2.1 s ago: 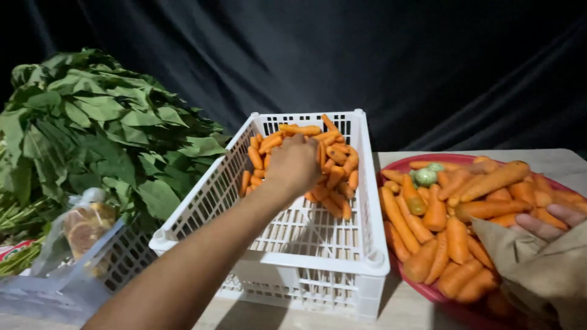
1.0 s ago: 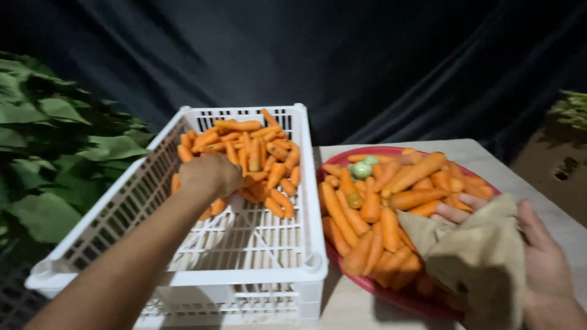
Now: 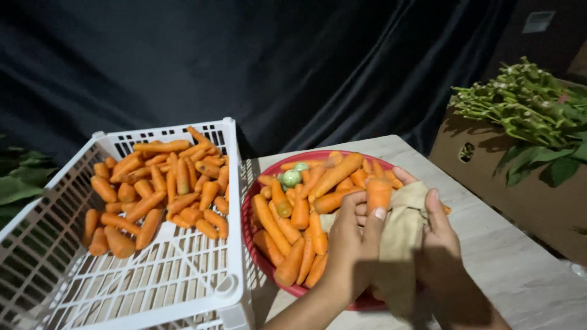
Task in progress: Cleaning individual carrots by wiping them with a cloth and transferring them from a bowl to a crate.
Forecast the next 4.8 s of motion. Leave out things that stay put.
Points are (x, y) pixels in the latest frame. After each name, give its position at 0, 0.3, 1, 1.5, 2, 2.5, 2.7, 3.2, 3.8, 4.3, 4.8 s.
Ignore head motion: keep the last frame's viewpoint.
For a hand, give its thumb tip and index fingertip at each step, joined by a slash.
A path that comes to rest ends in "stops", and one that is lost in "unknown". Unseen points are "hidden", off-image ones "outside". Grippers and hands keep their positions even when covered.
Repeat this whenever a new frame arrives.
beige cloth: (400, 240) (387, 244) (386, 254) (390, 259) (387, 261) (386, 255) (386, 263) (393, 264) (384, 261) (380, 266) (391, 265)
orange carrot: (378, 197) (370, 209) (369, 216) (373, 226) (370, 226) (368, 224) (369, 226) (384, 235) (372, 229) (371, 226) (385, 237)
left hand: (379, 211)/(374, 197) (381, 231)/(372, 211) (374, 235)/(365, 194) (374, 246)/(378, 212) (376, 248)/(375, 216) (381, 246)/(373, 222) (378, 245)/(374, 224) (386, 255)/(384, 224) (383, 247)/(375, 218) (382, 244)/(372, 222) (381, 253)/(384, 219)
right hand: (431, 189)/(393, 169) (377, 220)/(374, 182) (389, 217)/(376, 182) (392, 206)/(375, 198) (380, 221)/(362, 205) (386, 219)/(365, 194) (377, 221)/(361, 204) (393, 214)/(367, 214) (386, 219)/(372, 195) (383, 220)/(366, 206) (392, 206)/(375, 200)

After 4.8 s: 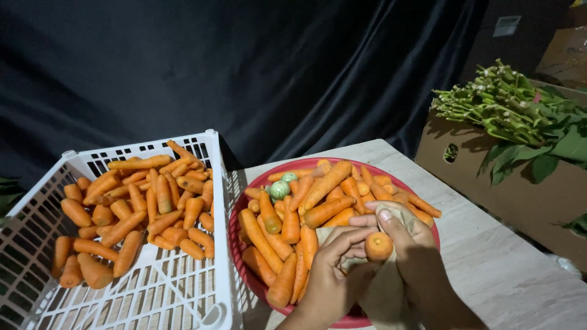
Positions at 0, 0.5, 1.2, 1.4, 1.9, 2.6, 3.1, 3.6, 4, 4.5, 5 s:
beige cloth: (385, 275) (374, 269) (404, 269) (406, 269) (376, 259) (415, 261) (373, 266) (403, 278) (391, 275) (410, 269) (378, 286)
orange carrot: (378, 246) (357, 232) (391, 262) (387, 254) (348, 236) (381, 250) (351, 230) (373, 236) (354, 246) (357, 234) (358, 239)
left hand: (374, 263)/(376, 228) (373, 251)/(357, 219) (388, 280)/(395, 243) (383, 274)/(389, 234) (370, 251)/(348, 223) (389, 267)/(386, 232) (358, 234)/(347, 211) (379, 250)/(370, 211) (382, 259)/(367, 233) (367, 243)/(349, 221) (376, 255)/(362, 229)
right hand: (383, 213)/(365, 208) (369, 233)/(358, 209) (399, 205)/(380, 209) (406, 200)/(386, 204) (371, 232)/(365, 222) (422, 195)/(388, 202) (371, 230)/(364, 220) (405, 209)/(383, 217) (406, 201)/(381, 205) (422, 201)/(387, 203) (374, 247)/(351, 208)

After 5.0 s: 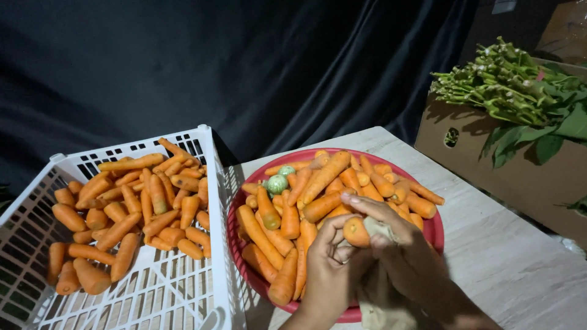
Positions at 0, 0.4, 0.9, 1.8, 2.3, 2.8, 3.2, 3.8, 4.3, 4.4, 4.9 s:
beige cloth: (380, 280) (388, 285) (380, 287) (394, 293) (399, 285) (394, 285) (392, 283) (396, 290) (403, 262) stops
orange carrot: (358, 232) (375, 239) (352, 227) (371, 240) (384, 240) (378, 237) (377, 238) (382, 252) (382, 260) (381, 260) (386, 231)
left hand: (377, 247)/(362, 221) (381, 253)/(376, 215) (366, 242)/(365, 215) (379, 251)/(377, 228) (381, 255)/(380, 224) (378, 256)/(373, 220) (377, 253)/(375, 223) (380, 255)/(375, 231) (396, 286)/(379, 248) (400, 287)/(377, 248) (360, 244)/(364, 227)
right hand: (375, 239)/(350, 200) (386, 205)/(363, 202) (362, 237)/(344, 208) (372, 237)/(349, 211) (392, 206)/(370, 194) (379, 213)/(360, 200) (384, 207)/(361, 200) (380, 220)/(353, 210) (380, 214)/(366, 209) (385, 209)/(374, 208) (434, 178)/(397, 180)

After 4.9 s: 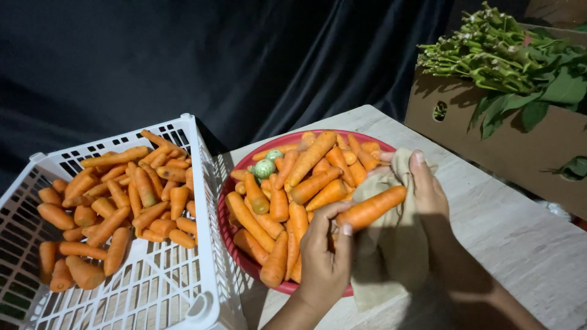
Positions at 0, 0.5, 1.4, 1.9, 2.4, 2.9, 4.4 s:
beige cloth: (393, 238) (403, 232) (374, 230) (404, 234) (392, 197) (373, 206) (341, 216)
orange carrot: (371, 209) (382, 213) (359, 200) (377, 215) (353, 200) (351, 218) (323, 182)
left hand: (345, 224)/(348, 206) (373, 240)/(366, 211) (365, 245)/(350, 199) (365, 236)/(366, 206) (352, 224)/(344, 193) (365, 235)/(348, 193) (321, 205)/(322, 182)
right hand: (418, 153)/(382, 158) (425, 157)/(375, 154) (374, 191)/(364, 207) (386, 171)/(378, 179) (369, 201)/(379, 155) (359, 207)/(351, 176) (337, 229)/(319, 198)

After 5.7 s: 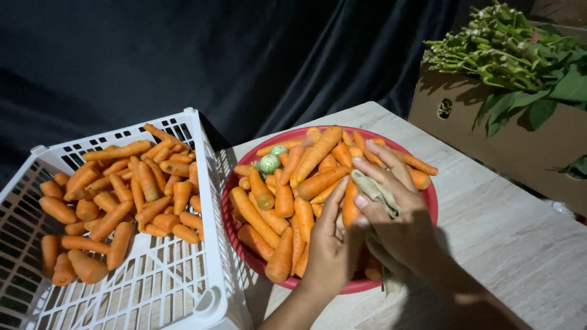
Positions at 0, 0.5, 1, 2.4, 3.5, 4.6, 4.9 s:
beige cloth: (378, 206) (406, 206) (372, 216) (381, 222) (390, 216) (399, 232) (397, 229)
orange carrot: (351, 202) (376, 198) (347, 208) (359, 195) (364, 198) (366, 220) (364, 215)
left hand: (363, 218)/(348, 177) (369, 217)/(369, 188) (342, 206)/(348, 184) (359, 211)/(351, 177) (377, 225)/(357, 180) (352, 206)/(348, 193) (367, 221)/(355, 184)
right hand: (362, 199)/(355, 164) (408, 159)/(396, 148) (356, 209)/(347, 168) (366, 192)/(357, 164) (375, 188)/(367, 162) (367, 213)/(354, 183) (379, 192)/(365, 178)

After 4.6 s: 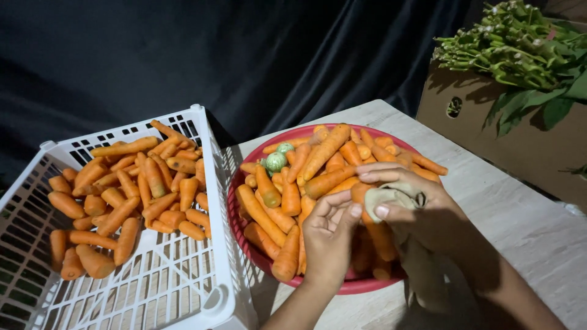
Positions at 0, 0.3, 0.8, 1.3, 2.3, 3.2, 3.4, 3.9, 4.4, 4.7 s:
beige cloth: (408, 234) (405, 230) (403, 229) (408, 215) (434, 217) (425, 227) (419, 228) (426, 232) (416, 227) (404, 232)
orange carrot: (374, 220) (372, 216) (368, 211) (359, 205) (375, 208) (363, 198) (368, 202) (382, 212) (361, 203) (363, 208)
left hand: (359, 206)/(356, 192) (375, 222)/(363, 184) (381, 221)/(362, 187) (359, 207)/(361, 186) (376, 218)/(369, 204) (342, 203)/(363, 212) (346, 204)/(367, 213) (355, 210)/(378, 220) (339, 205)/(363, 222) (354, 211)/(369, 222)
right hand: (375, 213)/(361, 183) (388, 192)/(373, 178) (375, 202)/(363, 180) (398, 173)/(388, 161) (414, 198)/(391, 177) (408, 186)/(379, 173) (398, 191)/(375, 177) (397, 178)/(380, 175) (395, 200)/(372, 177) (378, 196)/(366, 179)

